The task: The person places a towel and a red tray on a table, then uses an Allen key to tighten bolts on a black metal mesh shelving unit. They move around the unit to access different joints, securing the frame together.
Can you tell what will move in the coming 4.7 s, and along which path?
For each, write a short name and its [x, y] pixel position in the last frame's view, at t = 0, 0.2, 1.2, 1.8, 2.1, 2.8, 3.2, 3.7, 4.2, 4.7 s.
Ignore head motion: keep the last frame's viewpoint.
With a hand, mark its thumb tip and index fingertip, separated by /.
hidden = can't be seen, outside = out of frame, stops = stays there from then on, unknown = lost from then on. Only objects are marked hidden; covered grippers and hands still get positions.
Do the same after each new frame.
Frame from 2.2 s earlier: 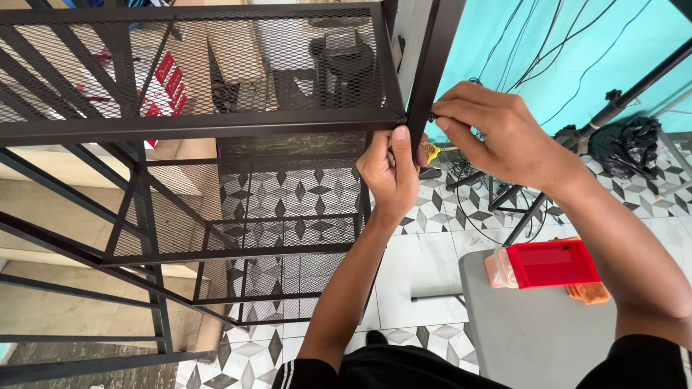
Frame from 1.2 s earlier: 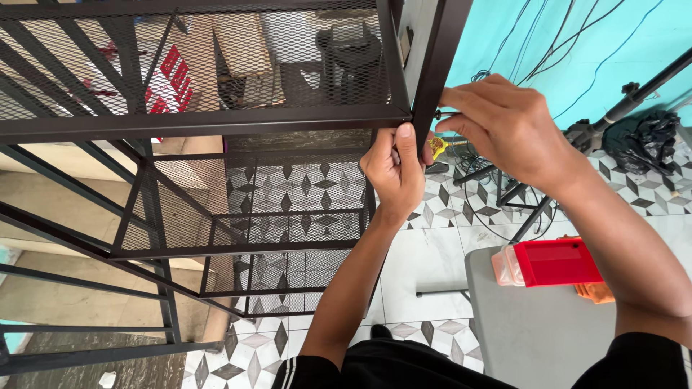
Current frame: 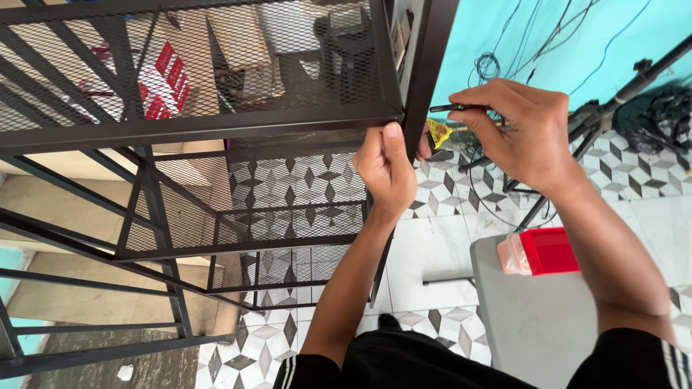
black metal mesh shelving unit: [257, 178] [262, 179] [262, 183] [266, 196] [256, 197] [266, 186] [277, 178] [286, 176] [286, 176] [274, 187]
silver Allen key: [456, 107] [466, 121] [526, 222] hidden hidden hidden hidden [303, 236] hidden hidden
left hand: [393, 125]/[412, 120] [394, 124]/[412, 122] [397, 189]/[394, 191] [397, 191]/[395, 202] [398, 192]/[395, 202] [413, 217]/[406, 199] [377, 228]/[380, 210] [290, 232]/[293, 223] [162, 251]/[167, 248] [89, 237]/[98, 236]
right hand: [454, 113]/[461, 99] [462, 127]/[468, 111] [525, 225]/[521, 227] [528, 232]/[536, 231] [538, 230]/[527, 227] [443, 219]/[440, 215] [392, 234]/[392, 225] [308, 242]/[308, 235] [285, 218]/[283, 211] [410, 194]/[406, 200]

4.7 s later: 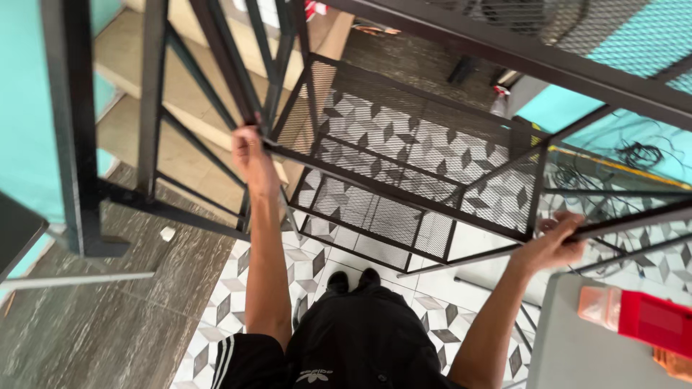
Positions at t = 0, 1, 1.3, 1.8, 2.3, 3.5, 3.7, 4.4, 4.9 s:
black metal mesh shelving unit: [416, 151] [423, 156] [433, 143] [439, 117] [397, 85] [405, 71] [414, 67] [429, 62] [443, 52]
left hand: [245, 131]/[251, 133] [259, 144]/[264, 147] [270, 139]/[278, 141] [265, 91]/[272, 83] outside outside outside outside outside
right hand: [579, 218]/[563, 220] [601, 223]/[585, 240] [592, 236]/[629, 250] [360, 104]/[377, 74] [318, 13]/[317, 2] [318, 10]/[318, 8] [317, 11]/[319, 11] [312, 12]/outside [315, 6]/outside

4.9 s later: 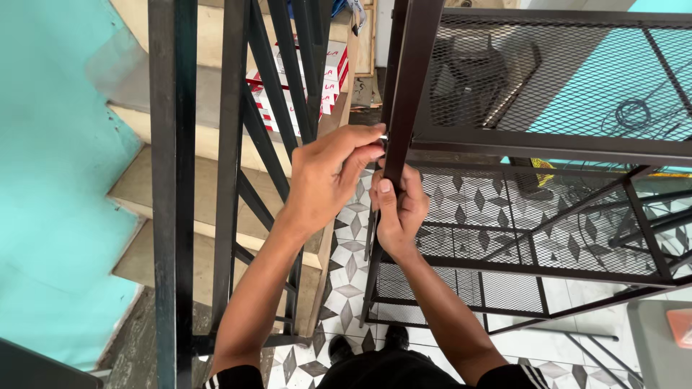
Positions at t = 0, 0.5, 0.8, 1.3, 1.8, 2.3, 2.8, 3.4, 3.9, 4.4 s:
black metal mesh shelving unit: [521, 211] [534, 208] [535, 213] [537, 214] [531, 214] [534, 219] [536, 217] [537, 218] [535, 220] [529, 224]
silver Allen key: [382, 138] [380, 139] [379, 140] [378, 140] [392, 142] [379, 179] [378, 167] [382, 155] [386, 145] [360, 127]
small dark bolt: [386, 136] [391, 136] [394, 137] [399, 137] [398, 140] [404, 142] [392, 138] [391, 137] [391, 142] [389, 143]
left hand: [377, 148]/[378, 128] [377, 145]/[393, 119] [369, 126]/[383, 92] [371, 144]/[377, 123] [386, 146]/[390, 134] [393, 146]/[397, 143] [377, 148]/[388, 129] [380, 141]/[381, 131] [382, 135]/[373, 105] [376, 146]/[388, 126]
right hand: [384, 180]/[382, 161] [387, 181]/[385, 166] [389, 182]/[386, 167] [395, 181]/[392, 167] [395, 184]/[391, 164] [398, 185]/[394, 171] [393, 184]/[391, 167] [389, 183]/[387, 168] [388, 189]/[386, 172] [387, 190]/[385, 173]

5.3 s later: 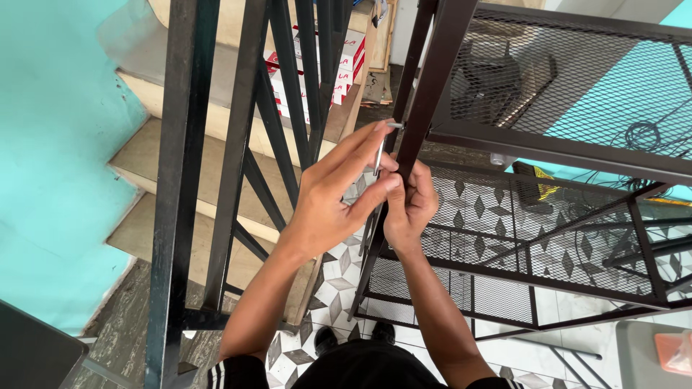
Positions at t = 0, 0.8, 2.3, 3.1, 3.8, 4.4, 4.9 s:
silver Allen key: [379, 151] [404, 80] [386, 135] [390, 115] [393, 94] [380, 127] [373, 135]
small dark bolt: [401, 126] [412, 111] [402, 129] [402, 128] [401, 127] [390, 127] [388, 127]
left hand: [392, 180]/[385, 124] [406, 106]/[403, 65] [386, 153]/[380, 118] [405, 147]/[400, 122] [391, 108]/[396, 59] [378, 127]/[384, 113] [371, 156]/[368, 129]

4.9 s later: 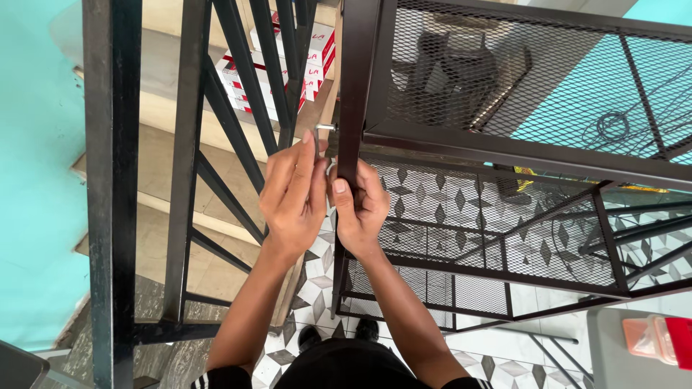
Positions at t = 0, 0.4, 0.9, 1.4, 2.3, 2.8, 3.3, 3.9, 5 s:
black metal mesh shelving unit: [487, 216] [487, 215] [486, 221] [489, 224] [495, 221] [490, 221] [479, 223] [447, 223] [465, 231]
silver Allen key: [318, 136] [316, 138] [320, 123] [323, 90] [334, 124] [320, 154] [319, 156] [300, 92] [307, 130]
small dark bolt: [335, 128] [336, 126] [336, 130] [339, 131] [347, 126] [341, 130] [341, 128] [313, 132] [318, 133]
left hand: [321, 159]/[310, 132] [327, 166]/[316, 154] [314, 103]/[297, 77] [326, 130]/[335, 102] [334, 123]/[333, 108] [314, 142]/[323, 126] [329, 142]/[325, 122] [304, 114]/[277, 68] [306, 132]/[300, 110]

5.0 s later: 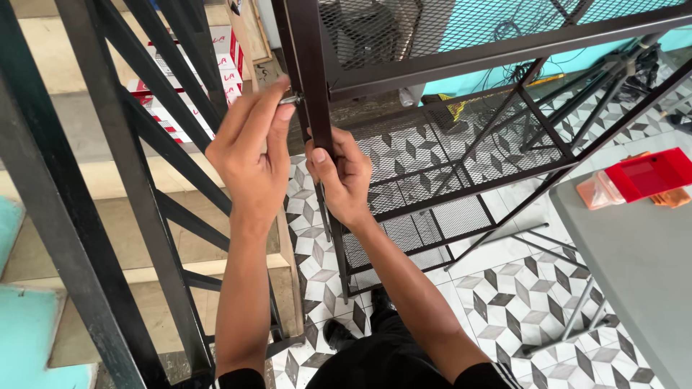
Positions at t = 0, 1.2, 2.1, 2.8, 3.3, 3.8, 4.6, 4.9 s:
black metal mesh shelving unit: [449, 146] [444, 155] [442, 151] [443, 151] [445, 157] [444, 157] [447, 163] [448, 157]
silver Allen key: [288, 100] [285, 103] [285, 137] [275, 116] [263, 73] [287, 110] [284, 110] [266, 74]
left hand: [286, 104]/[276, 82] [278, 87]/[261, 57] [315, 165]/[270, 104] [281, 110]/[282, 94] [275, 80]/[247, 37] [284, 120]/[285, 104] [280, 112]/[279, 97] [279, 93]/[256, 60]

